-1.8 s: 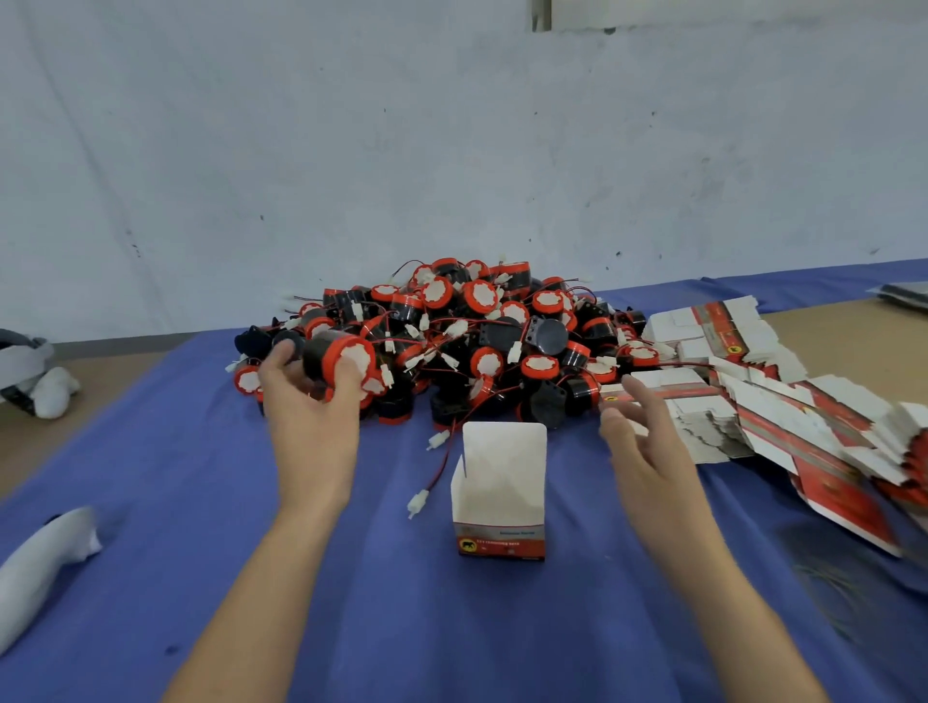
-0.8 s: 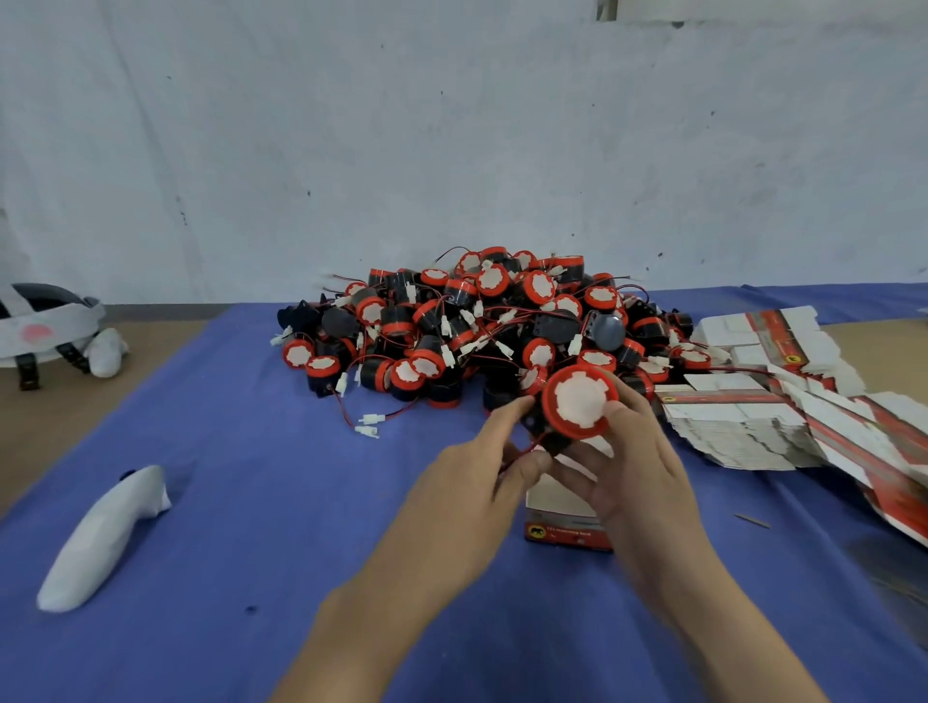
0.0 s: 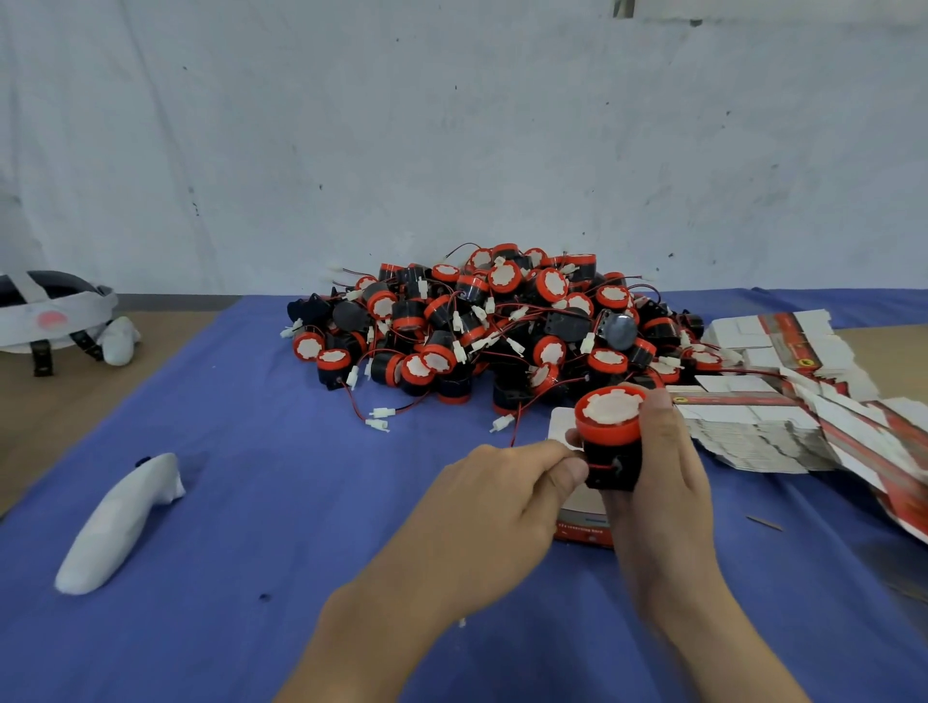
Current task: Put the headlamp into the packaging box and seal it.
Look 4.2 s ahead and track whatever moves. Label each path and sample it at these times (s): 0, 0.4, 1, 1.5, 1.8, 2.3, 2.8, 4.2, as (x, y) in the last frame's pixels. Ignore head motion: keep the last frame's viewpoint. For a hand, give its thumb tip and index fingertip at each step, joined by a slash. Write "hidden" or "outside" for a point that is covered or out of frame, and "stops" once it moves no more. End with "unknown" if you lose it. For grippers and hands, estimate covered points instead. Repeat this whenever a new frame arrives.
red and black round headlamp: (610, 435) (615, 458) (645, 503) (597, 470) (531, 437) (532, 456) (519, 513) (508, 515)
red and white packaging box: (580, 515) (580, 515) (580, 515) (580, 515) (580, 515) (537, 520) (511, 534) (512, 533)
left hand: (583, 463)/(568, 511) (586, 479)/(567, 471) (593, 504)/(621, 465) (550, 470)/(566, 454) (490, 445)/(504, 434) (489, 462)/(509, 456) (490, 515)/(497, 513) (500, 463)/(490, 466)
right hand: (660, 399)/(599, 402) (651, 404)/(594, 425) (628, 410)/(566, 515) (666, 395)/(559, 458) (716, 395)/(673, 406) (549, 539)/(546, 459) (517, 541)/(519, 480) (516, 504)/(517, 477)

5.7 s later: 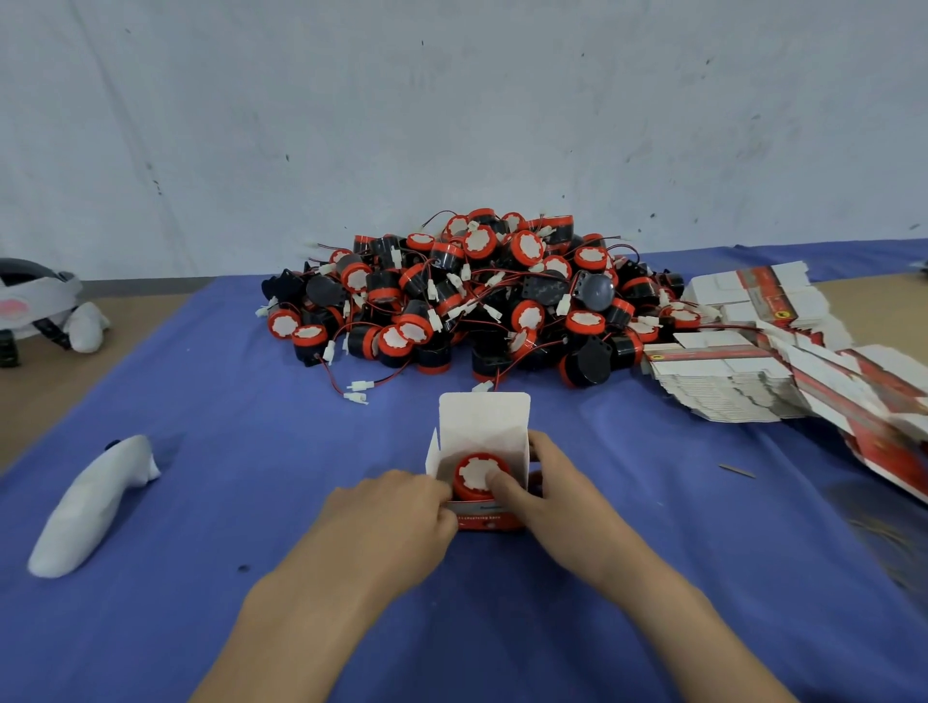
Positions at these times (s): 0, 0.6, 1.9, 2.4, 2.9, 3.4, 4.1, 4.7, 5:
left hand: (437, 494)/(419, 524) (407, 430)/(425, 428) (420, 464)/(460, 466) (486, 517)/(492, 491) (478, 494)/(489, 466) (463, 486)/(469, 479) (435, 496)/(468, 476) (380, 503)/(444, 448) (377, 465)/(381, 476)
right hand: (486, 465)/(490, 444) (487, 448)/(475, 424) (526, 460)/(490, 454) (494, 492)/(483, 478) (492, 497)/(485, 473) (495, 487)/(483, 472) (512, 495)/(483, 483) (504, 516)/(487, 481) (503, 517)/(488, 470)

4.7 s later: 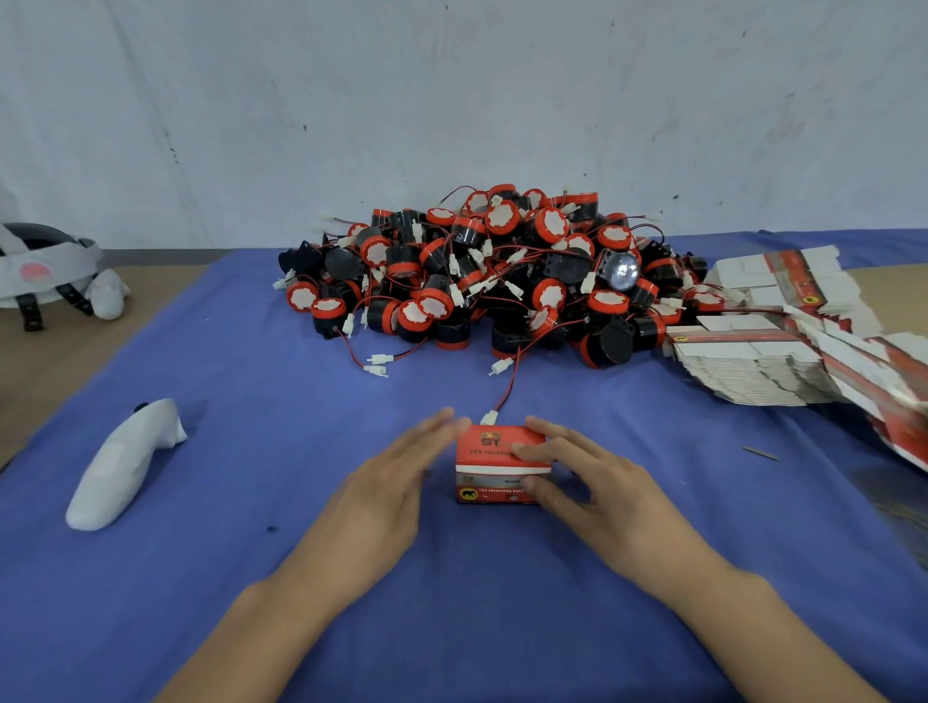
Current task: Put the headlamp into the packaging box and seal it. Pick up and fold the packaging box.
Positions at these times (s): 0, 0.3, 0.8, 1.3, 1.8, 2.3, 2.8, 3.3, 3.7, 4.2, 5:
red and white packaging box: (502, 465) (502, 465) (502, 466) (502, 465) (515, 441) (509, 415) (519, 407) (540, 412) (610, 429) hidden hidden
left hand: (405, 471)/(472, 418) (405, 433)/(406, 445) (475, 476)/(479, 469) (478, 480)/(476, 470) (488, 414)/(499, 409) (477, 368)/(499, 378) (521, 368)/(519, 371) (501, 365)/(529, 378) (578, 389)/(610, 400) unknown
right hand: (531, 486)/(513, 452) (531, 487)/(514, 442) (531, 485)/(516, 447) (528, 487)/(507, 468) (545, 402)/(521, 415) (515, 382)/(505, 397) (541, 361)/(520, 393) (566, 370)/(529, 385) (651, 388)/(606, 400) outside (636, 416)/(621, 395)

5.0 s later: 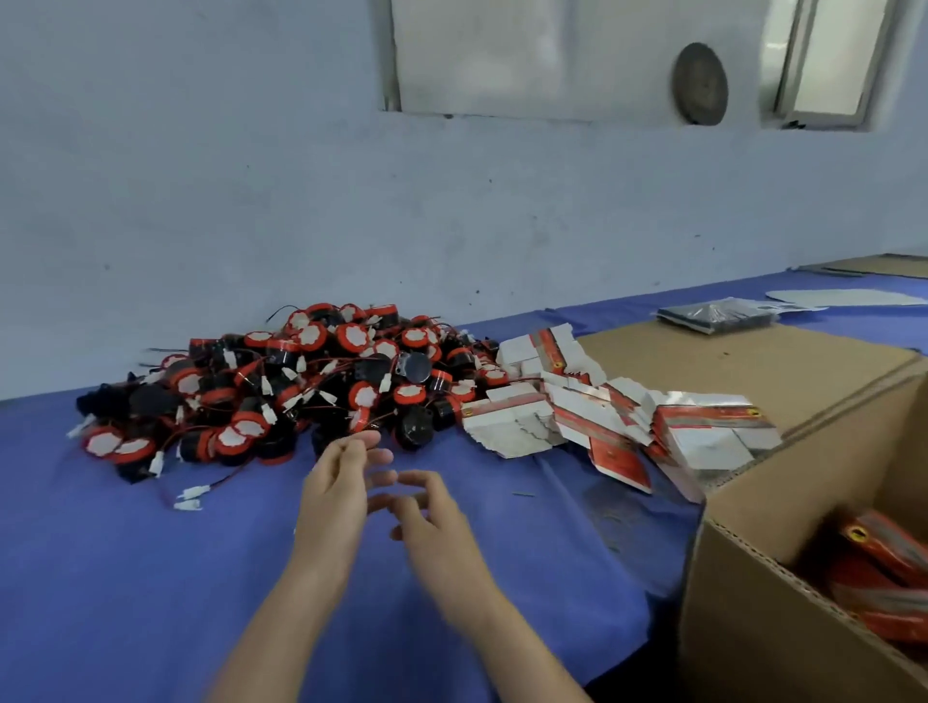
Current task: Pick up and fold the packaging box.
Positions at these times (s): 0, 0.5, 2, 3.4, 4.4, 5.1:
red and white packaging box: (502, 401) (502, 401) (497, 417) (371, 501) (336, 491) (366, 465)
left hand: (352, 443)/(379, 438) (317, 515)/(337, 508) (331, 521)/(352, 513) (367, 542)/(322, 453) (384, 531)/(288, 434) (357, 494)/(342, 427)
right hand: (399, 494)/(388, 479) (379, 507)/(372, 485) (477, 451)/(468, 437) (397, 467)/(373, 428) (370, 479)/(336, 441) (367, 429)/(362, 419)

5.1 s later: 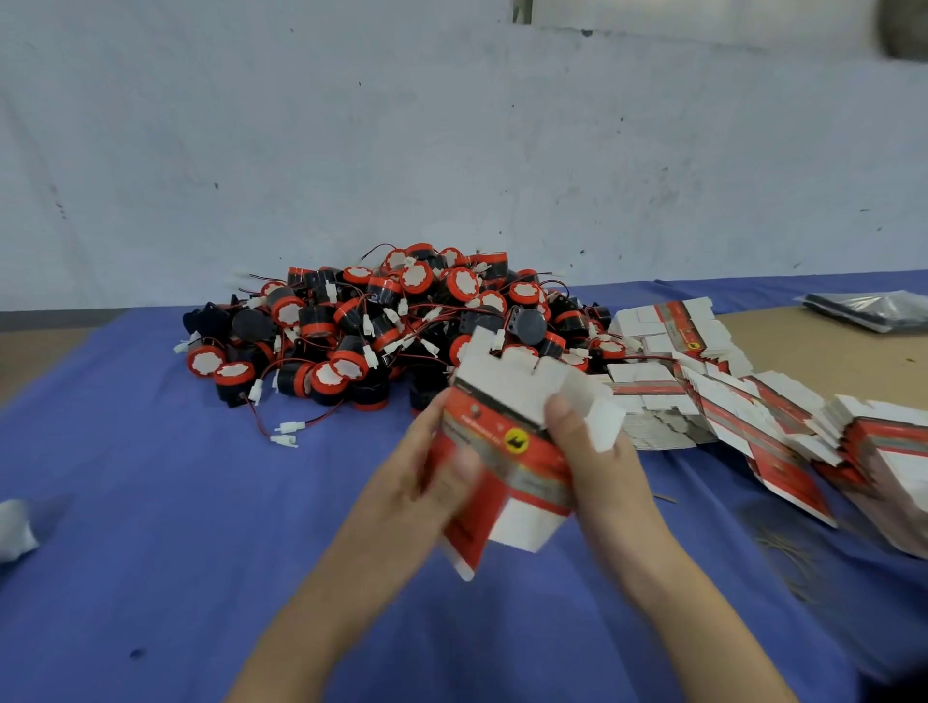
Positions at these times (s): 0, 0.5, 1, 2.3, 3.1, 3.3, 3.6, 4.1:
red and white packaging box: (515, 442) (499, 446) (484, 450) (445, 476) (463, 489) (466, 493) (460, 494) (483, 483)

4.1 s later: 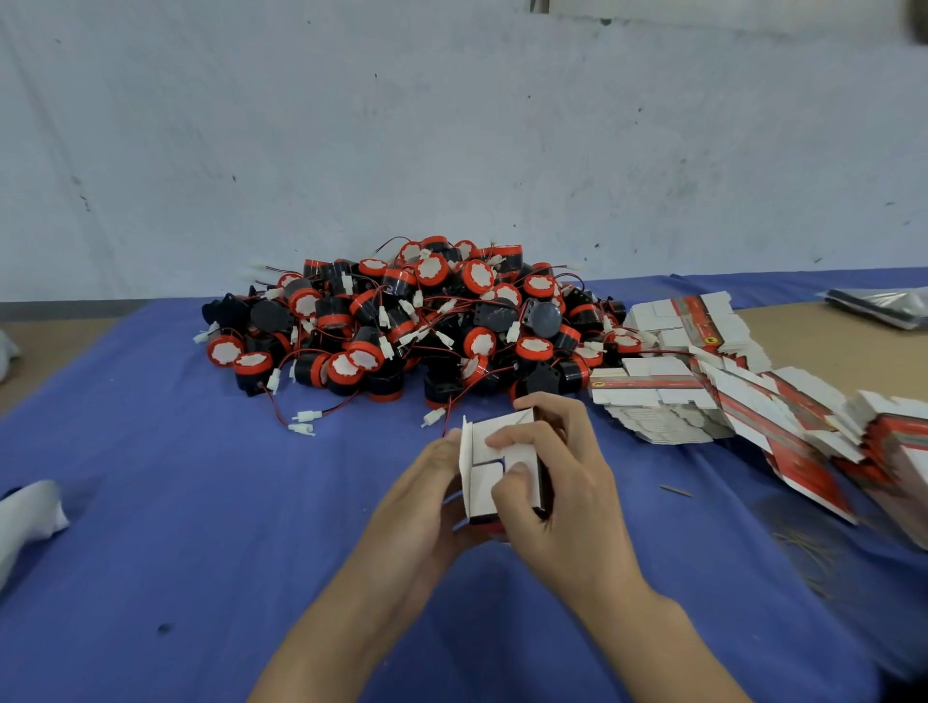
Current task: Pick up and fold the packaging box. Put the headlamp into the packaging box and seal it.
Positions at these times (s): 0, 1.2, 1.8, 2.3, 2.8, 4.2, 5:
red and white packaging box: (500, 471) (489, 462) (459, 454) (473, 467) (533, 468) (500, 488) (500, 488)
red and black round headlamp: (442, 384) (442, 384) (442, 384) (442, 384) (442, 384) (357, 553) (485, 407)
left hand: (467, 437)/(506, 436) (446, 429)/(484, 422) (484, 456)/(495, 450) (467, 558)/(512, 506) (432, 477)/(435, 445) (316, 378)/(336, 372) (443, 434)/(454, 420)
right hand: (514, 463)/(492, 445) (493, 456)/(499, 383) (516, 442)/(505, 392) (489, 457)/(475, 424) (564, 454)/(567, 404) (337, 565)/(352, 489) (505, 392)/(504, 372)

